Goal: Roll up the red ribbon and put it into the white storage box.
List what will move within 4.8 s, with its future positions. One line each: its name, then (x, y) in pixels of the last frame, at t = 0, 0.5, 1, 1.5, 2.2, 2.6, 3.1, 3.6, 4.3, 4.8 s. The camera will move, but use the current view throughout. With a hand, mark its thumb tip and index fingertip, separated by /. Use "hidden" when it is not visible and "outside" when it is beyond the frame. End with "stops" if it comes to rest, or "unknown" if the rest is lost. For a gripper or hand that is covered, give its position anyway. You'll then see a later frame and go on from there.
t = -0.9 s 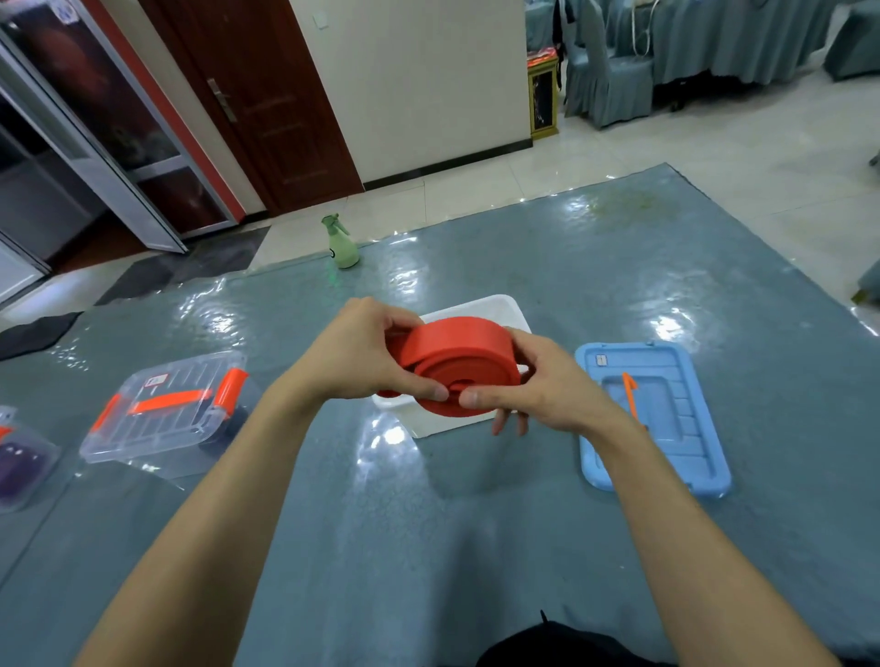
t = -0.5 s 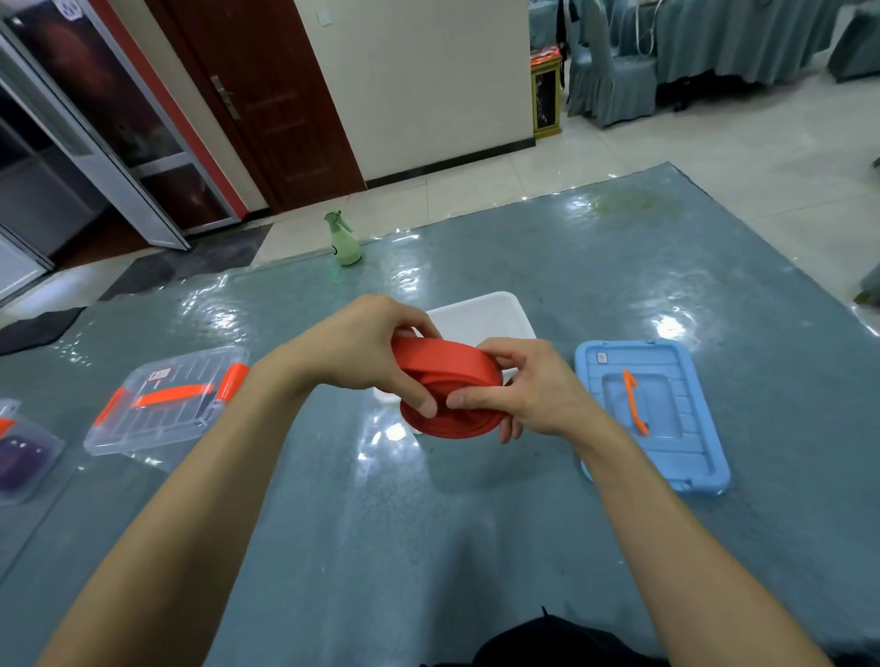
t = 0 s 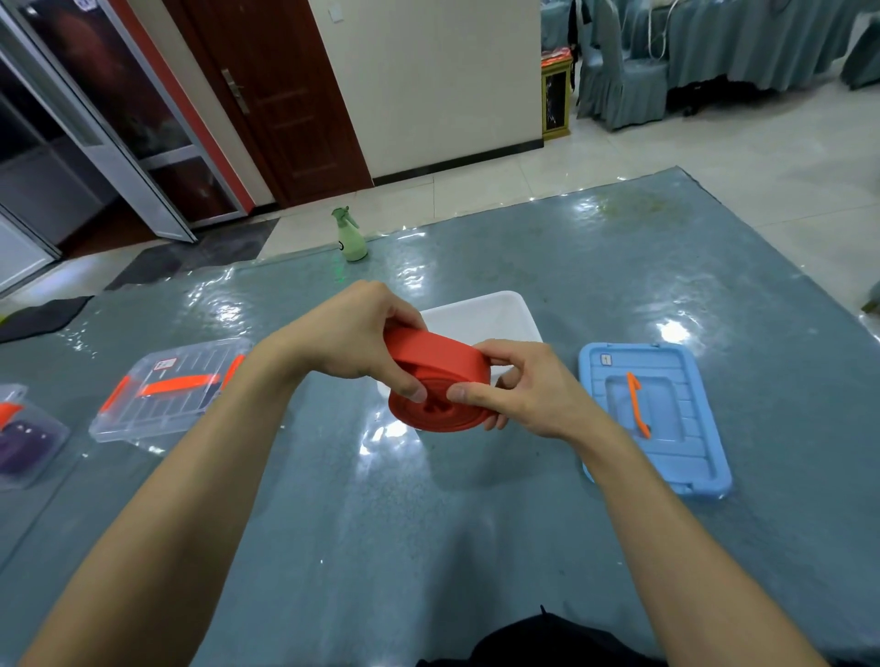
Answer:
rolled red ribbon: (439, 380) (443, 370) (458, 349) (462, 330) (418, 336) (442, 346) (445, 359) (456, 366) (461, 358) (461, 358)
blue lid with orange handle: (655, 417) (655, 417) (655, 417) (655, 417) (655, 417) (655, 417) (655, 417) (655, 417) (648, 416) (606, 318)
left hand: (427, 396)/(422, 353) (431, 378)/(424, 342) (441, 339)/(417, 289) (421, 308)/(415, 296) (407, 336)/(392, 330) (435, 345)/(422, 340) (455, 374)/(440, 367) (458, 383)/(440, 371) (504, 378)/(487, 390) (501, 372)/(495, 377)
right hand: (449, 391)/(453, 360) (465, 392)/(463, 355) (478, 365)/(480, 347) (480, 346)/(473, 342) (502, 388)/(497, 378) (447, 377)/(476, 330) (446, 390)/(472, 358) (456, 385)/(483, 356) (636, 429)/(656, 425) (647, 330)/(644, 327)

